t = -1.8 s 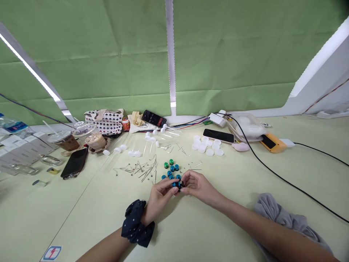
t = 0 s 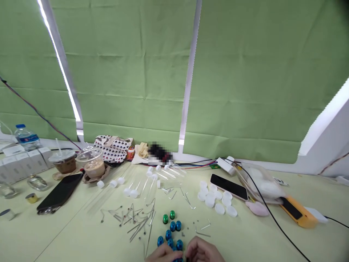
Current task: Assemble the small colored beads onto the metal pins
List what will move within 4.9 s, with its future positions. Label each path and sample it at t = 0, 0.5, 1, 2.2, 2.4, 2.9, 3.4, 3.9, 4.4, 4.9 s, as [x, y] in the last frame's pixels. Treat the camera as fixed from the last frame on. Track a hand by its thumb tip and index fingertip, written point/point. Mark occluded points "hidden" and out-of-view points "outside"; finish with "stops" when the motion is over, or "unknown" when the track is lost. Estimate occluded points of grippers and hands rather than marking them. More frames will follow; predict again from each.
small black hand tool: hidden hidden [189, 257] [191, 254] [189, 257] [192, 258] hidden hidden hidden outside

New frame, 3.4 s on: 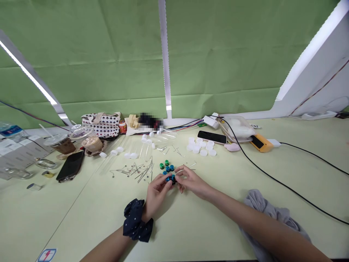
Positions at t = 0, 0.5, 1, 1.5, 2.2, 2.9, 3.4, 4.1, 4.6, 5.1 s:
blue and black bead pair: [171, 179] [171, 179] [171, 179] [170, 179] [170, 180] [142, 179] [147, 183] [144, 176] [146, 174] [147, 175]
left hand: [171, 183]/[174, 174] [171, 183]/[174, 174] [171, 183]/[173, 175] [169, 183]/[172, 174] [171, 185]/[173, 175] [145, 177]/[150, 176] [150, 182]/[154, 183] [146, 175]/[150, 174] [149, 175]/[152, 171] [151, 176]/[155, 171]
right hand: [177, 177]/[176, 174] [176, 179]/[176, 177] [176, 184]/[180, 180] [178, 175]/[178, 181] [175, 181]/[177, 180] [185, 176]/[187, 178] [185, 178]/[187, 180] [183, 181]/[184, 183] [188, 177]/[187, 178] [189, 176]/[185, 177]

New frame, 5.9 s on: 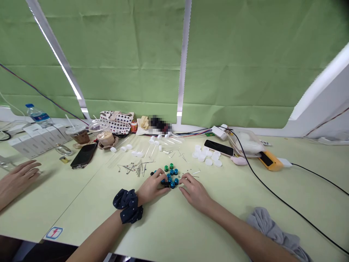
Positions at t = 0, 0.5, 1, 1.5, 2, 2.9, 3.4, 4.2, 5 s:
blue and black bead pair: [165, 183] [164, 187] [177, 184] [178, 184] [179, 178] [179, 174] [179, 174] [181, 174] [182, 174]
small black hand tool: [187, 182] [184, 183] [182, 184] [183, 182] [183, 179] [184, 173] [185, 172] [186, 173] [188, 174]
left hand: [169, 189]/[169, 183] [168, 190]/[166, 187] [177, 177]/[178, 182] [177, 174]/[180, 180] [180, 176]/[183, 182] [183, 176]/[184, 175] stops
right hand: [183, 188]/[178, 186] [181, 189]/[179, 189] [179, 190]/[180, 180] [182, 186]/[178, 181] [182, 179]/[183, 179] [185, 177]/[185, 173] [186, 174]/[185, 171] [187, 175]/[185, 170] [187, 177]/[186, 174]

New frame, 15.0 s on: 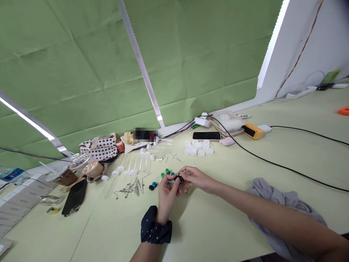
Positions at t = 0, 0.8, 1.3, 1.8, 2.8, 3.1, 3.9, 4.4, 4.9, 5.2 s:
right hand: [181, 173]/[180, 177] [181, 180]/[181, 176] [182, 172]/[182, 178] [182, 173]/[180, 175] [180, 173]/[181, 179] [180, 173]/[182, 177] [181, 172]/[182, 174] [180, 175]/[182, 178] [181, 173]/[185, 180] [181, 172]/[183, 182]

